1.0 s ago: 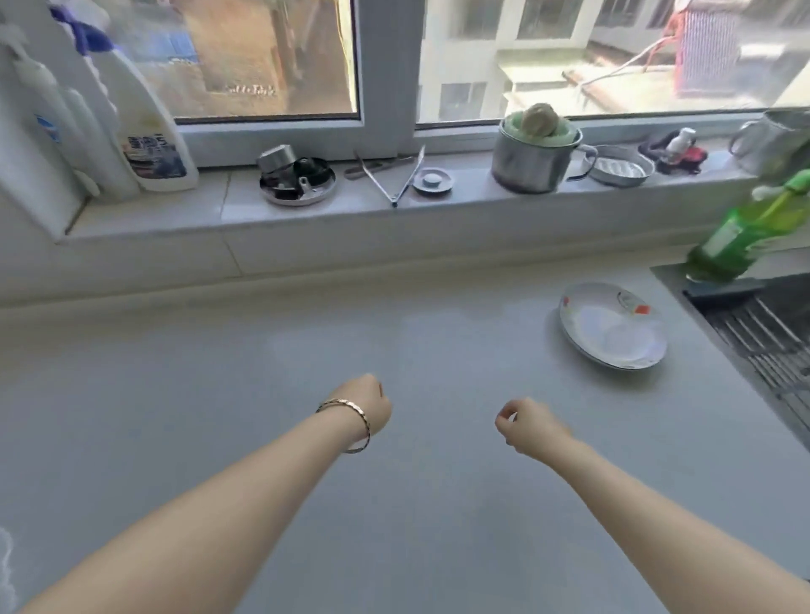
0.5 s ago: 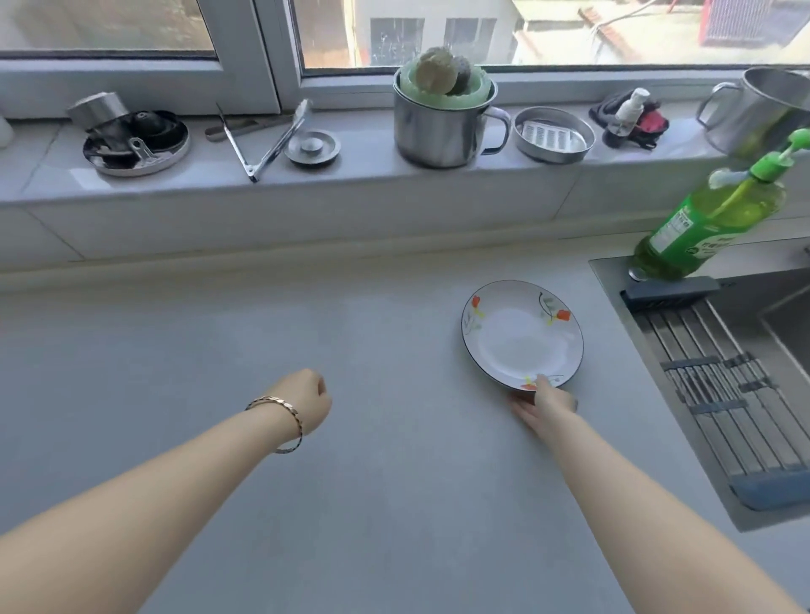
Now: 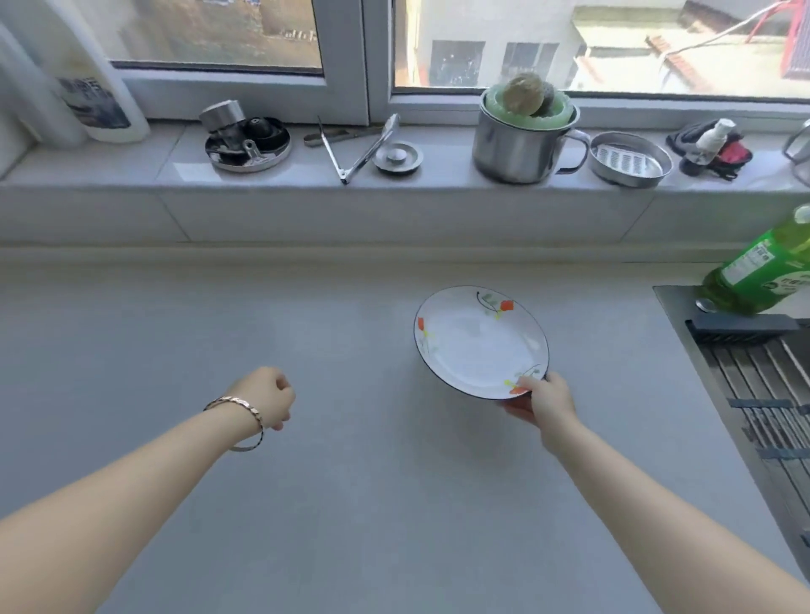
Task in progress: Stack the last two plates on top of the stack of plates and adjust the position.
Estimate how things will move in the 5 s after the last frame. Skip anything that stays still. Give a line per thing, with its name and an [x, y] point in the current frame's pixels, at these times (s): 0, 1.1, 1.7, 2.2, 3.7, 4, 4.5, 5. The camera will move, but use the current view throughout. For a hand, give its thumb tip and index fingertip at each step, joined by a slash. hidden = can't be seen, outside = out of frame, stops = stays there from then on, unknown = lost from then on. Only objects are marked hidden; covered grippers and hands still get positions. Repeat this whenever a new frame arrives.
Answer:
white plate with orange flowers and blue rim: [481, 342] outside outside outside outside outside outside outside
left hand: [281, 390]/[287, 400] outside outside outside outside outside outside outside
right hand: [516, 386]/[514, 370] outside outside outside outside outside outside outside

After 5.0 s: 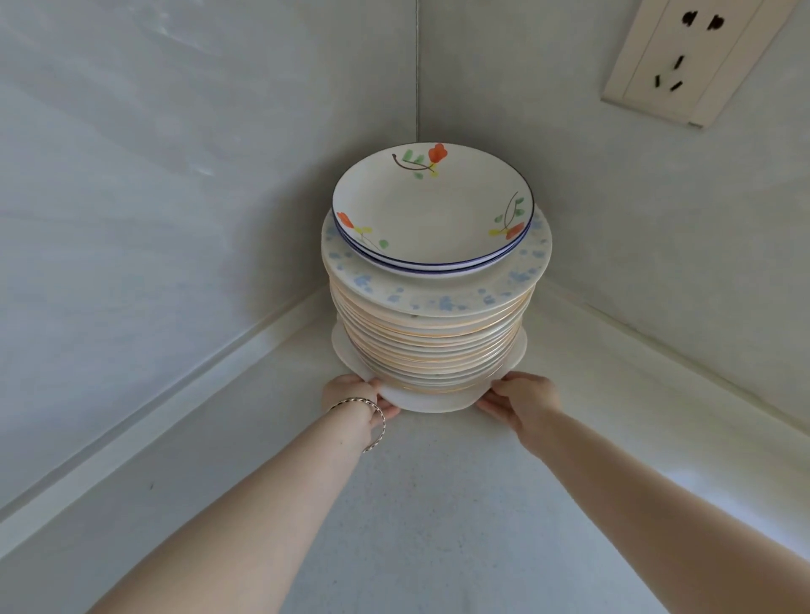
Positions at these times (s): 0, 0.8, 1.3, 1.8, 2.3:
white plate with orange flowers and blue rim: [433, 204] [436, 210] [434, 207] [439, 224] [441, 221]
left hand: [381, 388]/[378, 387] [333, 336]/[340, 345] [306, 188]/[305, 210] [366, 245]/[359, 236] [364, 215]/[326, 212]
right hand: [491, 388]/[484, 380] [525, 362]/[521, 346] [571, 202]/[551, 206] [534, 234]/[515, 244] [548, 223]/[531, 246]

